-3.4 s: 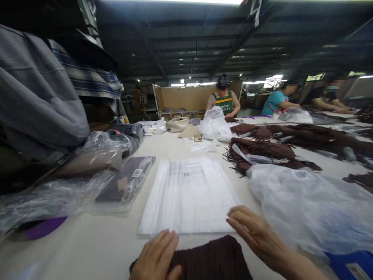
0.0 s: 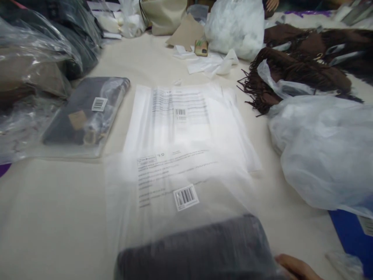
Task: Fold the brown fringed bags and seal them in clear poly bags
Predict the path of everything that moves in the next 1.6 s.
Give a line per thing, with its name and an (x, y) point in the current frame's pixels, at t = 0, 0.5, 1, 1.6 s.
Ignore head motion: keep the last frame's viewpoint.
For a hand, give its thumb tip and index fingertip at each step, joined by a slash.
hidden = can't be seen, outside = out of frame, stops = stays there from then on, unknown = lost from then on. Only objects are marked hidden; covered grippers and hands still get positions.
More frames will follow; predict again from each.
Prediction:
brown fringed bag: hidden hidden (219, 279) outside
clear poly bag with barcode: hidden hidden (202, 205) (208, 222)

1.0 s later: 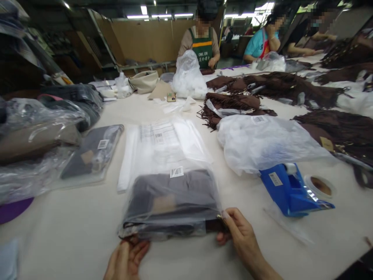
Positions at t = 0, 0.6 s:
brown fringed bag: (172, 204) (174, 214)
left hand: (124, 239)/(130, 238) (220, 224)/(221, 229)

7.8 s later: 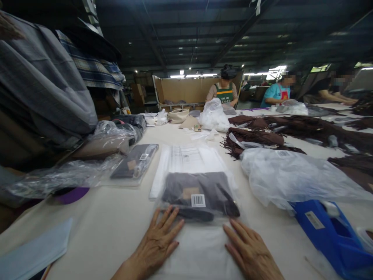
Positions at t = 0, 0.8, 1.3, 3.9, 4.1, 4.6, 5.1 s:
brown fringed bag: (198, 196) (198, 196) (185, 216) (200, 218) (196, 221) stops
clear poly bag with barcode: (198, 222) (198, 216) (165, 221) (236, 229) (233, 234) (221, 235) (217, 235)
left hand: (173, 235)/(185, 221) (146, 232)/(161, 226) (145, 188)/(147, 185) (252, 243)/(249, 215) (298, 241)/(278, 223) (273, 227)/(268, 238) (233, 211)/(270, 236)
right hand: (226, 246)/(222, 228) (254, 244)/(233, 228) (187, 236)/(172, 216) (306, 227)/(295, 222) (310, 235)/(307, 234) (288, 227)/(286, 225) (287, 229)/(284, 228)

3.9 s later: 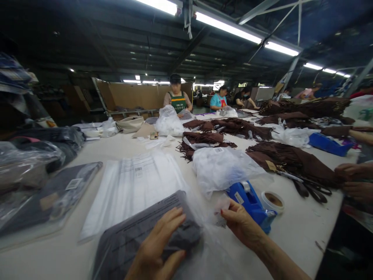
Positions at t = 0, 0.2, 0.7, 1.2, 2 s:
brown fringed bag: (146, 241) (140, 247) stops
clear poly bag with barcode: (169, 241) (167, 248) (157, 255) (155, 256) (157, 259)
left hand: (181, 249)/(180, 220) (218, 227)/(208, 216) (202, 222)/(204, 233) (176, 219)/(205, 230) (186, 227)/(189, 225)
right hand: (222, 212)/(219, 210) (220, 219)/(221, 218) (209, 218)/(210, 216) (210, 220)/(210, 220) (216, 220)/(216, 218)

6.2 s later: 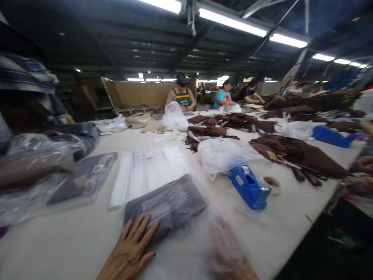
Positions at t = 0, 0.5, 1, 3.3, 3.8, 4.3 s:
clear poly bag with barcode: (178, 229) (174, 240) (170, 231) hidden (179, 199) (179, 199)
strip of clear tape: hidden hidden hidden hidden (266, 194) (269, 209)
left hand: (152, 252)/(155, 226) outside outside/(126, 275) unknown
right hand: (205, 252)/(203, 233) (234, 219)/(219, 214) (214, 218)/(207, 223) (258, 175)/(261, 185) (274, 196)/(272, 203) (264, 207)/(266, 213)

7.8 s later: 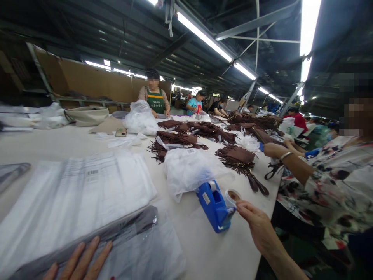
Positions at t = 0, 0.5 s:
strip of clear tape: (231, 201) (232, 224)
right hand: (235, 206)/(234, 211) (230, 224)/(229, 227)

